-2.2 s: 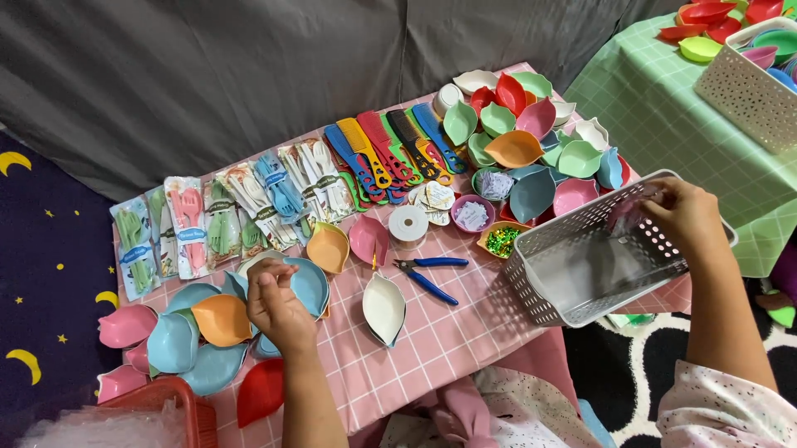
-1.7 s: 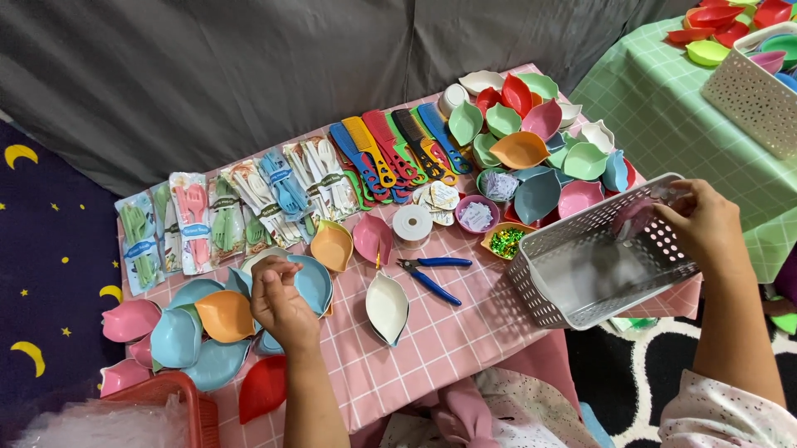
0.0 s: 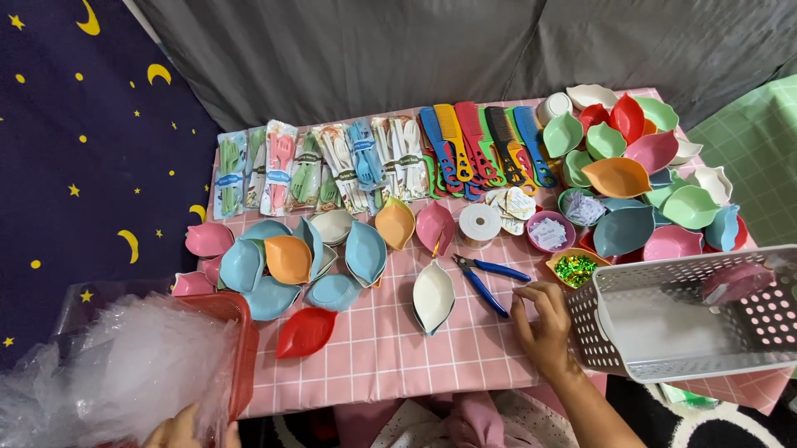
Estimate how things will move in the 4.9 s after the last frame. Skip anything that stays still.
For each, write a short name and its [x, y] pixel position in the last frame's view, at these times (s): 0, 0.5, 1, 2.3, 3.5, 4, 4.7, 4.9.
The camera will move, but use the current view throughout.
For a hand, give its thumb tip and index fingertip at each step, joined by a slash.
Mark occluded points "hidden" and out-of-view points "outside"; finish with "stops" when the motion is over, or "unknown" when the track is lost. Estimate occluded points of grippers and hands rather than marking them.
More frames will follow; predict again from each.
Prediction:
white leaf-shaped dish: [433, 296] [433, 296] [433, 295] [432, 271] [425, 288] stops
clear plastic bag: hidden hidden [270, 408] [380, 335] [402, 316] stops
right hand: [516, 297]/[516, 290] [444, 272]/[446, 263] [439, 271]/[442, 267] [452, 255]/[444, 239] [495, 221]/[493, 213] [547, 214]/[559, 206] [558, 211]/[570, 198] [571, 209]/[580, 195]

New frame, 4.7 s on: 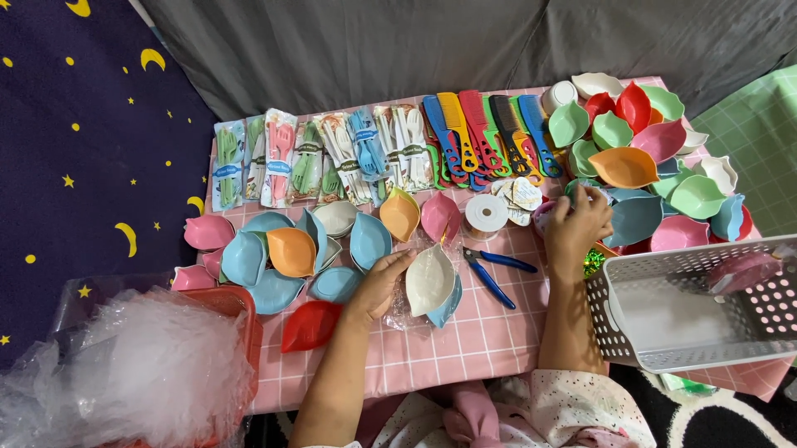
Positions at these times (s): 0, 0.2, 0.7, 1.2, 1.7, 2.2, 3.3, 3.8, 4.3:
clear plastic bag: [406, 309] [406, 309] [407, 310] [415, 309] [417, 313] [417, 313] [427, 275] [434, 267] [434, 275]
small white paper label: hidden [583, 205] [591, 206] [505, 213] [457, 244] [449, 258] [431, 264] [435, 272] [434, 292]
left hand: [413, 252]/[424, 252] [414, 251]/[424, 251] [415, 253]/[425, 255] [418, 253]/[429, 254] [428, 256]/[439, 258] [428, 257]/[439, 256] [412, 243]/[426, 233] [417, 245]/[426, 235] [420, 239]/[427, 234]
right hand: [564, 200]/[576, 187] [577, 198]/[586, 184] [581, 199]/[598, 181] [508, 207]/[516, 189] [458, 241]/[453, 226] [454, 250]/[450, 243] [451, 250]/[462, 214] [448, 250]/[446, 242] [451, 244]/[447, 236]

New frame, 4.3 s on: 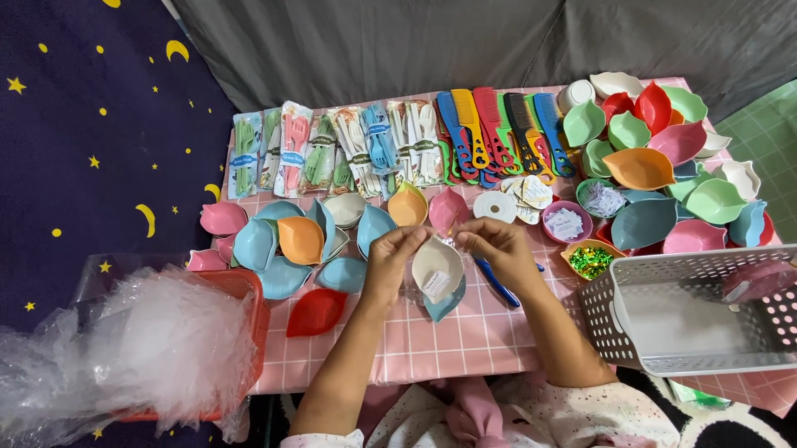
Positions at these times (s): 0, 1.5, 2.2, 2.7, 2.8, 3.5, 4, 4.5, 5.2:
white leaf-shaped dish: [437, 268] [430, 281] [436, 284] [439, 284] [442, 287] [457, 295] [452, 285] [459, 278] [466, 282]
clear plastic bag: [437, 268] [429, 279] [434, 281] [437, 281] [438, 284] [454, 292] [452, 282] [458, 275] [465, 280]
small white paper label: [436, 284] [414, 289] [421, 293] [424, 295] [427, 300] [447, 311] [441, 298] [451, 289] [465, 296]
left hand: [425, 231]/[431, 227] [449, 243]/[449, 255] [452, 245]/[452, 244] [448, 244]/[451, 241] [448, 246]/[451, 245] [463, 254]/[459, 249] [448, 239]/[447, 237] stops

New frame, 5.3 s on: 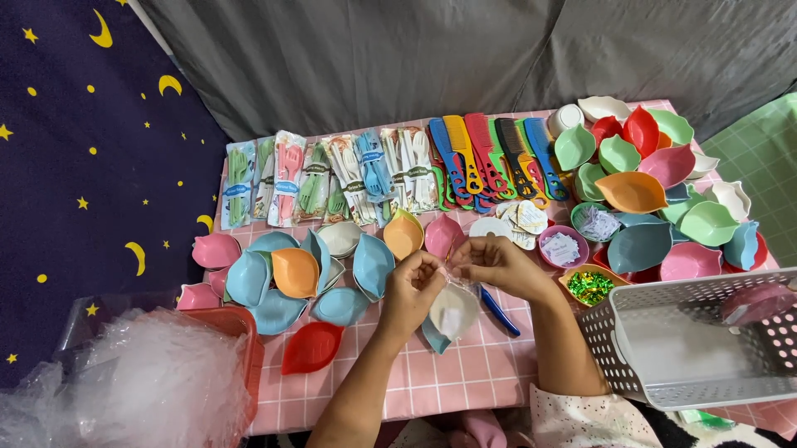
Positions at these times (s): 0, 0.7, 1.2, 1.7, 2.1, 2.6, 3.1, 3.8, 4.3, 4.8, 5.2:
white leaf-shaped dish: [453, 310] [461, 312] [455, 313] [461, 311] [462, 311] [463, 302] [460, 301] [445, 292] stops
clear plastic bag: [453, 307] [461, 311] [455, 311] [462, 310] [465, 310] [465, 302] [462, 301] [445, 292] stops
small white paper label: [450, 320] [460, 326] [453, 327] [463, 326] [467, 326] [473, 312] [469, 310] [464, 303] [461, 299] [453, 296] [451, 302]
left hand: [442, 272]/[442, 271] [449, 269]/[443, 272] [437, 267]/[437, 275] [445, 266]/[441, 274] [437, 265]/[437, 273] [433, 262]/[433, 274] [432, 262]/[432, 274] [422, 256]/[426, 269] [425, 256]/[431, 265] stops
right hand: [453, 276]/[447, 265] [451, 279]/[446, 276] [452, 271]/[450, 272] [446, 272]/[443, 271] [445, 274]/[441, 272] [441, 275]/[443, 273] [440, 270]/[437, 269] [431, 269]/[431, 267] [434, 264]/[426, 257] [435, 261]/[432, 264] [432, 257]/[428, 259]

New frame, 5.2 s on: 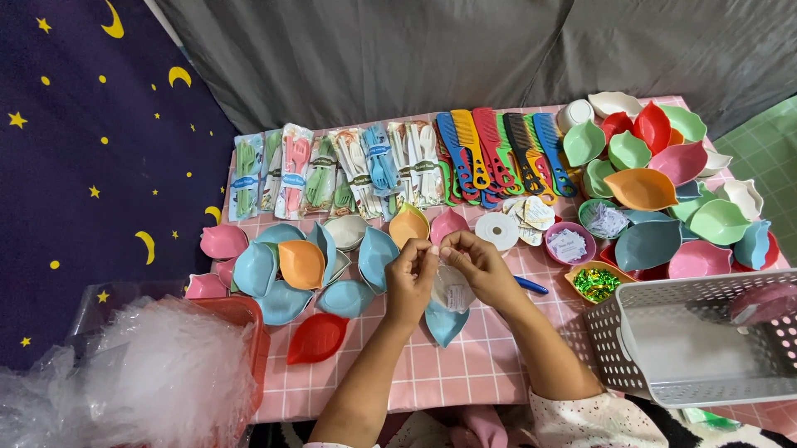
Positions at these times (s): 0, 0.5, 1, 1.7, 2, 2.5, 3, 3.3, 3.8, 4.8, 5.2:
white leaf-shaped dish: [452, 287] [452, 289] [450, 286] [447, 288] [447, 283] [446, 285] [450, 285] [442, 288] [441, 301] [424, 273] [409, 273]
clear plastic bag: [452, 286] [452, 287] [450, 285] [447, 287] [447, 283] [446, 284] [450, 283] [442, 285] [439, 300] [425, 279] [413, 278]
small white paper label: [456, 296] [452, 298] [453, 292] [454, 297] [453, 292] [445, 293] [449, 293] [437, 296] [433, 315] [428, 293] [417, 293]
left hand: [430, 248]/[436, 256] [433, 249]/[436, 256] [433, 249]/[432, 255] [422, 247]/[426, 253] [427, 246]/[430, 253] [428, 246]/[432, 255] [431, 246]/[438, 252] [441, 251]/[441, 247] [446, 261]/[456, 260] [400, 235]/[415, 243] [384, 232]/[393, 242]
right hand: [437, 252]/[434, 253] [440, 252]/[438, 251] [438, 261]/[437, 259] [437, 254]/[435, 258] [439, 251]/[436, 249] [435, 250]/[432, 242] [438, 254]/[440, 234] [439, 257]/[432, 246] [452, 265]/[449, 262] [447, 270]/[445, 258] [440, 284]/[437, 280]

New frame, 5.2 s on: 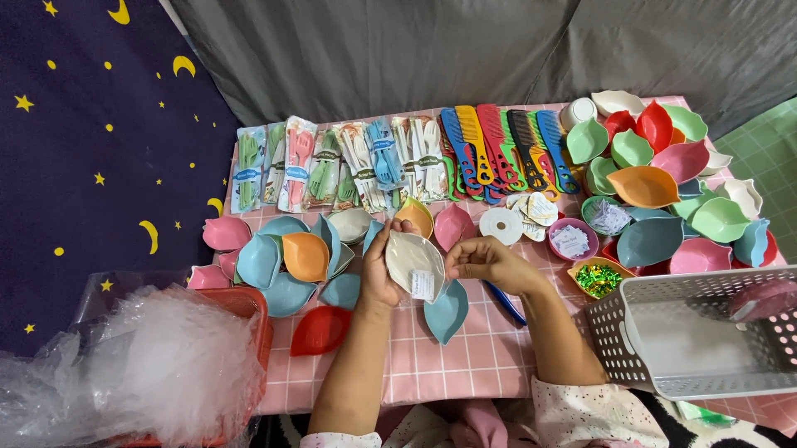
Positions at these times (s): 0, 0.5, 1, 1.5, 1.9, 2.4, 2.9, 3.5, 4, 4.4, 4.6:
white leaf-shaped dish: [415, 264] [393, 253] [396, 249] [401, 268] [427, 290] [436, 299] stops
clear plastic bag: [418, 269] [395, 255] [398, 251] [401, 271] [422, 292] [429, 303] stops
small white paper label: [422, 284] [403, 266] [415, 260] [404, 283] hidden hidden hidden hidden hidden hidden hidden
blue-handled cutters: [504, 300] [504, 300] [504, 300] [504, 300] [500, 280] [506, 266] [488, 256] [490, 251] [477, 255] [473, 257] [470, 256]
left hand: [391, 222]/[399, 233] [355, 230]/[374, 234] [356, 223]/[371, 231] [378, 222]/[391, 230] [435, 241]/[438, 246] [453, 260]/[452, 269] [457, 261]/[457, 269] [454, 257]/[456, 264] [446, 256]/[449, 263] [444, 256]/[446, 264] [440, 253]/[442, 263]
right hand: [446, 275]/[443, 271] [417, 282]/[426, 243] [415, 277]/[425, 243] [453, 288]/[466, 248] [499, 317]/[512, 267] [504, 287]/[497, 270] [492, 272]/[488, 267] [491, 271]/[490, 261] [472, 271]/[481, 273] [470, 271]/[478, 276] [469, 268]/[479, 266]

